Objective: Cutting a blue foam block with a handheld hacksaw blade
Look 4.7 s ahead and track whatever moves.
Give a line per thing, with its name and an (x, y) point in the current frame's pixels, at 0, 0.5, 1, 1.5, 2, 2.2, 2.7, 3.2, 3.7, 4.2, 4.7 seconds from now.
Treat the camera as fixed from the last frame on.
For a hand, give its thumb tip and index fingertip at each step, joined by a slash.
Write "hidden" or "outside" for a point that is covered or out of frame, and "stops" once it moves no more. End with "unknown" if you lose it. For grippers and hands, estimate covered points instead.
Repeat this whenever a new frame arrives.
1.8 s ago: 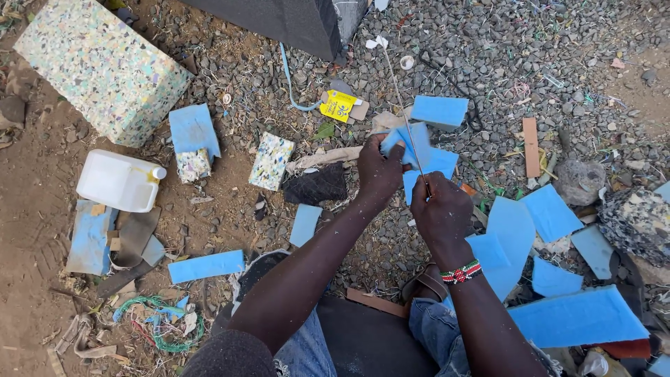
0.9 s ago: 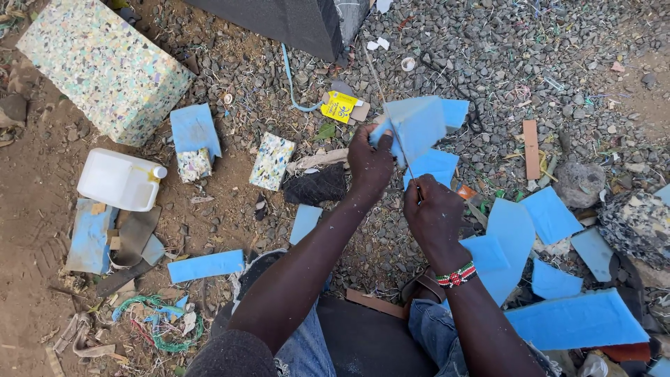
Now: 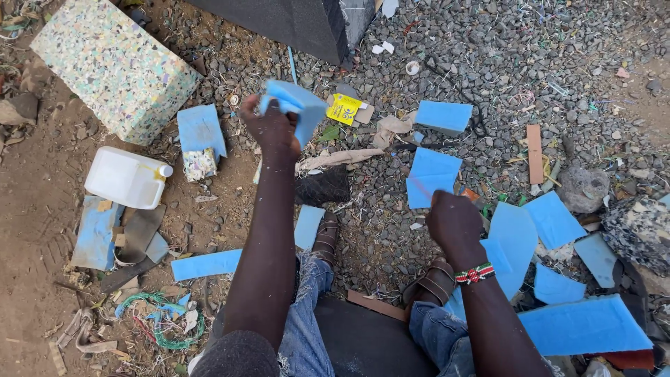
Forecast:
blue foam block: (296, 109) (427, 159) (417, 160) (395, 135) (414, 146) (417, 148) (375, 123) (290, 103) (412, 156) (422, 164) (433, 153)
orange hacksaw blade: (403, 171) (447, 115) (441, 104) (381, 121) (405, 111) (398, 113) (372, 141) (376, 174) (459, 100) (431, 100) (547, 79)
left hand: (270, 99)/(256, 96) (402, 151)/(407, 136) (411, 141)/(401, 144) (375, 120)/(375, 126) (432, 139)/(412, 150) (421, 129)/(407, 141) (351, 85)/(347, 101) (265, 78)/(259, 95) (433, 157)/(424, 148) (410, 160)/(403, 143) (432, 152)/(408, 130)
right hand: (436, 211)/(440, 208) (422, 170)/(448, 162) (432, 169)/(429, 177) (408, 191)/(406, 200) (425, 186)/(424, 196) (420, 185)/(418, 196) (403, 192)/(401, 203) (424, 205)/(423, 193) (426, 172)/(433, 168) (429, 173)/(433, 175) (464, 162)/(460, 164)

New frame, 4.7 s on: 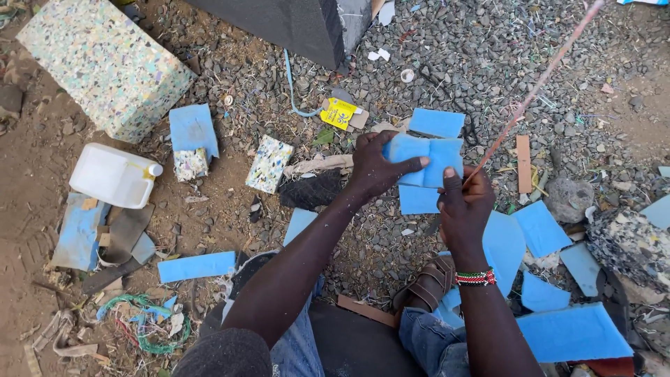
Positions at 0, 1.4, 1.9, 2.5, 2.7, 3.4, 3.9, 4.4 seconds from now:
blue foam block: (424, 160) (415, 149) (383, 120) (281, 91) (355, 115) (409, 148) (412, 136) (409, 135)
orange hacksaw blade: (534, 92) (420, 104) (384, 119) (343, 147) (368, 137) (475, 98) (418, 118) (408, 119)
left hand: (423, 160)/(400, 138) (411, 142)/(389, 122) (374, 116)/(351, 105) (264, 84)/(279, 95) (332, 91)/(342, 112) (405, 132)/(390, 115) (407, 142)/(391, 112) (404, 143)/(382, 113)
right hand: (454, 170)/(451, 172) (419, 187)/(411, 188) (406, 192)/(398, 197) (384, 205)/(378, 208) (397, 192)/(402, 183) (442, 175)/(440, 169) (412, 190)/(397, 190) (405, 190)/(388, 196)

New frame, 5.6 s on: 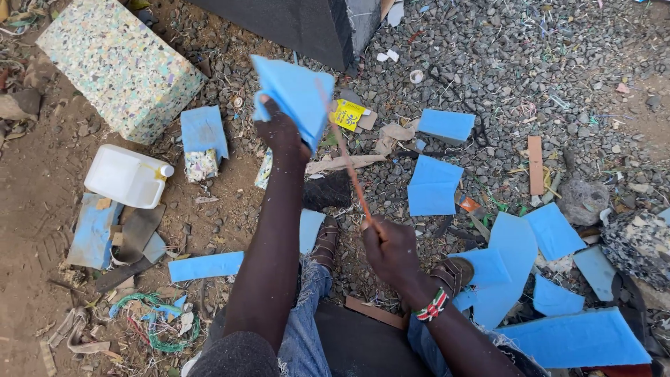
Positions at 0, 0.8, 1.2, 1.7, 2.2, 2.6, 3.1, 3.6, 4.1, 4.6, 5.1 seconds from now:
blue foam block: (294, 99) (442, 164) (431, 162) (417, 150) (422, 148) (436, 163) (423, 141) (339, 96) (410, 169) (427, 168) (430, 173)
orange hacksaw blade: (344, 152) (491, 153) (493, 148) (428, 115) (401, 131) (415, 125) (391, 132) (351, 154) (428, 140) (509, 125) (500, 130)
left hand: (272, 85)/(274, 98) (426, 142)/(421, 138) (399, 137)/(399, 149) (382, 130)/(383, 144) (387, 136)/(390, 148) (411, 144)/(407, 156) (380, 129)/(382, 139) (292, 99)/(297, 106) (385, 123)/(392, 124) (401, 135)/(400, 148) (436, 141)/(423, 137)
right hand: (366, 223)/(363, 235) (463, 172)/(458, 184) (470, 180)/(458, 175) (424, 192)/(423, 198) (414, 197)/(412, 210) (424, 193)/(422, 208) (412, 197)/(410, 210) (387, 214)/(389, 227) (446, 175)/(446, 177) (452, 172)/(459, 180) (463, 174)/(460, 180)

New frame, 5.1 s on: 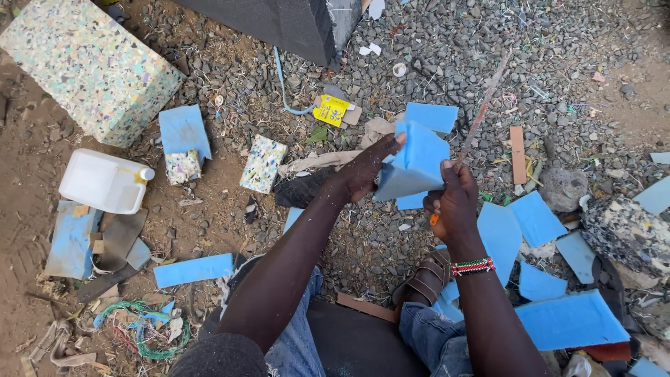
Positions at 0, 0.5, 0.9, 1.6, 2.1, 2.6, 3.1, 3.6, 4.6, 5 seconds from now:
blue foam block: (414, 162) (412, 170) (412, 159) (390, 162) (407, 169) (411, 176) (390, 141) (401, 158) (390, 133) (384, 121)
orange hacksaw blade: (481, 117) (477, 131) (477, 129) (410, 106) (450, 110) (460, 122) (433, 107) (416, 107) (404, 123) (402, 101)
left hand: (417, 130)/(405, 127) (424, 171)/(422, 124) (407, 145)/(407, 120) (397, 158)/(398, 138) (384, 128)/(382, 132) (408, 135)/(411, 152) (407, 161)/(366, 101) (412, 183)/(405, 128) (395, 166)/(383, 109) (379, 157)/(365, 98)
right hand: (445, 163)/(443, 169) (446, 169)/(451, 170) (452, 164)/(448, 166) (422, 173)/(415, 170) (445, 163)/(426, 168) (442, 163)/(429, 164) (428, 171)/(420, 176) (422, 176)/(415, 190) (411, 178)/(405, 190) (420, 177)/(406, 184)

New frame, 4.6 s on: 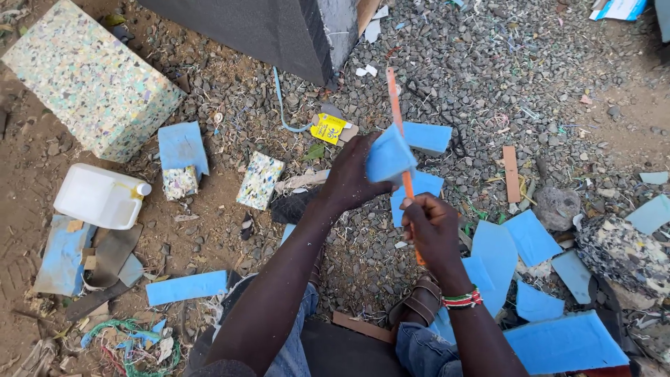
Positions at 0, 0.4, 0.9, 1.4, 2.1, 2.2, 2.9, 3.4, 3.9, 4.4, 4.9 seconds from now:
blue foam block: (387, 156) (381, 144) (406, 174) (405, 168) (377, 143) (374, 143) (354, 153) (364, 168) (383, 180) (353, 154) (308, 131)
orange hacksaw blade: (401, 147) (399, 125) (425, 126) (418, 123) (386, 132) (383, 138) (380, 132) (382, 132) (394, 129) (364, 142) (335, 161)
left hand: (392, 188)/(380, 132) (376, 179)/(363, 122) (388, 201)/(398, 151) (394, 191)/(390, 143) (370, 168)/(356, 129) (366, 167)/(350, 127) (351, 129)/(345, 131) (387, 157)/(369, 135) (398, 158)/(383, 147) (362, 122)/(347, 129) (296, 107)/(292, 125)
right hand: (407, 200)/(402, 212) (416, 200)/(403, 206) (432, 196)/(418, 202) (428, 193)/(415, 201) (408, 201)/(395, 212) (404, 202)/(393, 214) (409, 208)/(399, 219) (410, 206)/(398, 218) (415, 199)/(402, 210) (397, 209)/(387, 223) (382, 221)/(374, 239)

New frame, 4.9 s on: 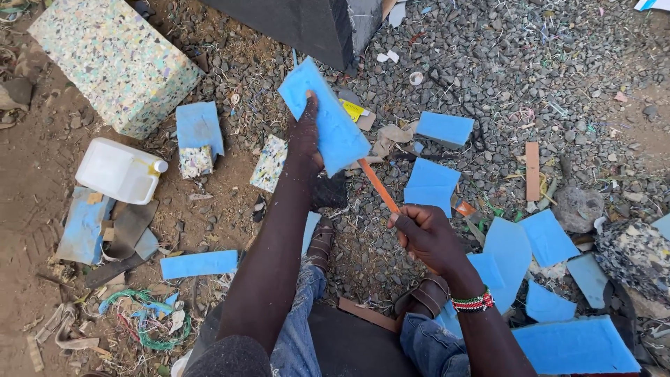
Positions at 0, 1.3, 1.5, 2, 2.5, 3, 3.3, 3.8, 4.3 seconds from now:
blue foam block: (325, 116) (401, 150) (400, 151) (368, 147) (329, 127) (354, 117) (401, 150) (388, 154) (349, 129)
orange hacksaw blade: (352, 149) (402, 136) (399, 138) (369, 141) (341, 156) (363, 144) (394, 138) (381, 138) (345, 160)
left hand: (314, 90)/(308, 110) (413, 127)/(387, 130) (411, 124)/(387, 131) (359, 101)/(355, 124) (302, 90)/(317, 107) (344, 85)/(331, 91) (395, 119)/(375, 123) (378, 111)/(360, 123) (326, 95)/(313, 108)
right hand: (396, 212)/(388, 230) (419, 205)/(411, 225) (416, 207)/(412, 231) (394, 207)/(387, 224) (381, 220)/(380, 237) (396, 210)/(384, 222) (413, 210)/(401, 225) (397, 212)/(392, 237) (371, 222)/(362, 238)

